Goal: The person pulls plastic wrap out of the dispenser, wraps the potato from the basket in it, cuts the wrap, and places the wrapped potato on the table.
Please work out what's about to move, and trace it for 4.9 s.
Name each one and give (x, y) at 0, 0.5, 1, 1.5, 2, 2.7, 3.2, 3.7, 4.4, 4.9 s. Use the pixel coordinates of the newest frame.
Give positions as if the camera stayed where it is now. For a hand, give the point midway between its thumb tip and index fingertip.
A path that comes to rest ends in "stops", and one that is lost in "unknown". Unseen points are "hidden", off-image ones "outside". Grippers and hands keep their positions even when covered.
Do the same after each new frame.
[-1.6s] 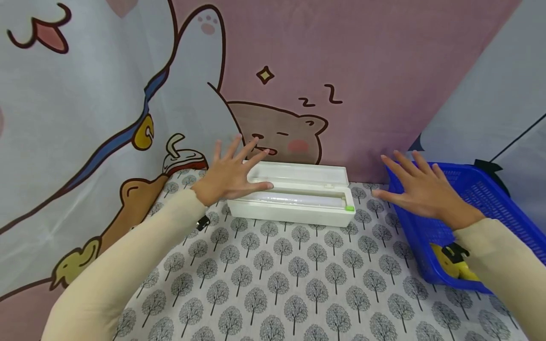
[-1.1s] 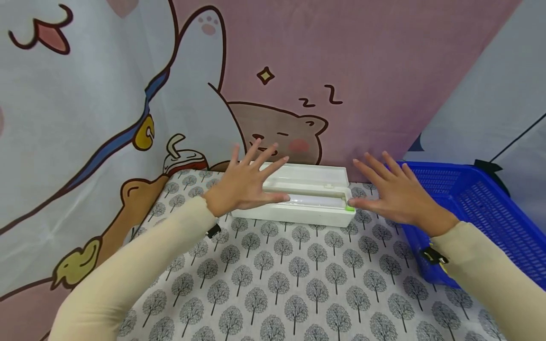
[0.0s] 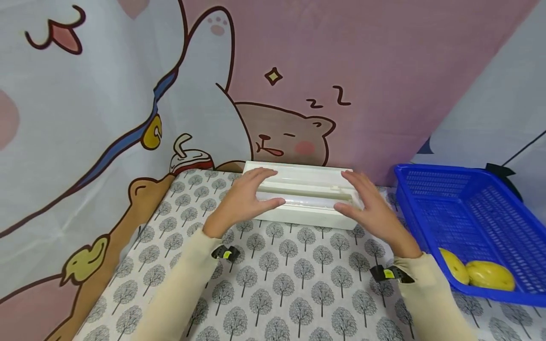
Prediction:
left hand: (286, 186) (269, 183) (267, 191) (268, 199) (264, 201) (260, 202) (260, 201) (260, 199) (260, 197) (262, 192)
right hand: (346, 188) (350, 191) (350, 195) (347, 206) (346, 209) (346, 210) (347, 210) (347, 210) (347, 205) (350, 199)

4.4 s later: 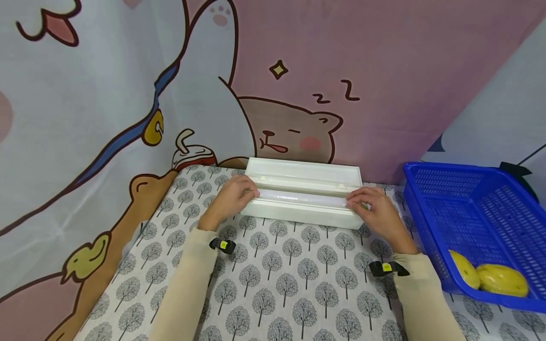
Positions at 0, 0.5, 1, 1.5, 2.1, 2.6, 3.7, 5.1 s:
clear plastic wrap: (303, 199) (304, 198) (304, 198) (304, 197) (303, 197) (304, 196) (304, 193) (306, 187)
left hand: (264, 195) (266, 191) (266, 188) (264, 185) (263, 186) (264, 187) (262, 182) (259, 172)
right hand: (354, 205) (357, 199) (359, 195) (362, 195) (362, 193) (357, 195) (362, 190) (370, 182)

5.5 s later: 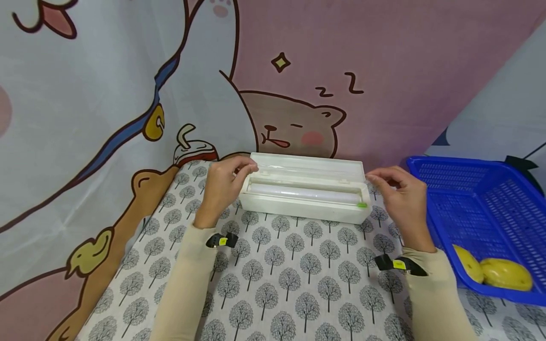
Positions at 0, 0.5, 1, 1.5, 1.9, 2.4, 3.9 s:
clear plastic wrap: (309, 182) (309, 181) (309, 181) (310, 179) (311, 177) (310, 173) (312, 156)
left hand: (261, 165) (260, 164) (260, 163) (258, 161) (257, 160) (256, 153) (255, 126)
right hand: (378, 175) (380, 174) (383, 171) (384, 170) (385, 167) (388, 158) (403, 127)

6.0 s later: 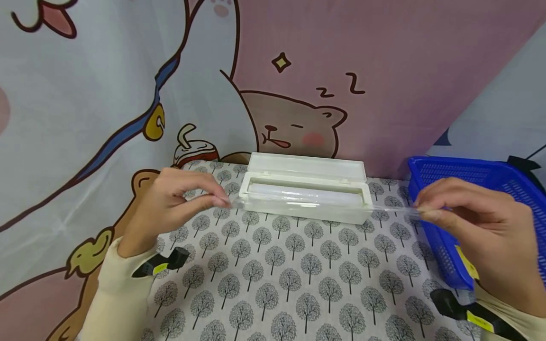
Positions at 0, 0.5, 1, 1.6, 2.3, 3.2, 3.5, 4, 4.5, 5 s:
clear plastic wrap: (314, 198) (308, 240) (306, 255) (305, 257) (304, 259) stops
left hand: (229, 203) (235, 273) (246, 300) (246, 312) (249, 316) (245, 319) stops
right hand: (430, 209) (408, 294) (379, 330) (370, 332) (369, 333) (381, 339) stops

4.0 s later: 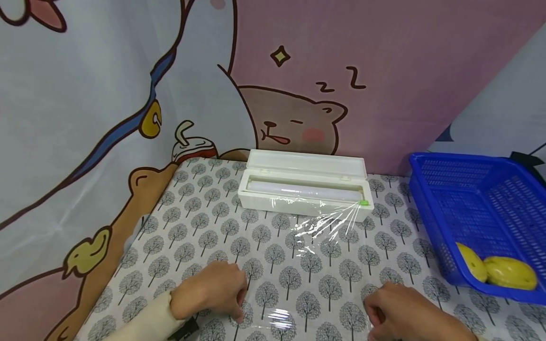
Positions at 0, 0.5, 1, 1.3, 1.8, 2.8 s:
left hand: (243, 317) (242, 316) (245, 313) (248, 305) (250, 301) (247, 305)

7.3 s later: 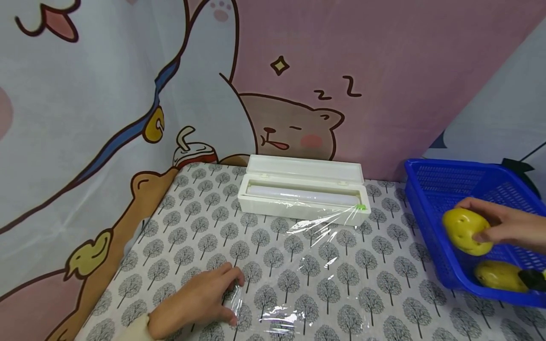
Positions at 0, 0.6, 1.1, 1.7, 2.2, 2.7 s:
yellow potato: (467, 231) (457, 221) (416, 230) (363, 246) (320, 253) (298, 259)
right hand: (464, 225) (457, 214) (418, 226) (363, 247) (322, 258) (300, 265)

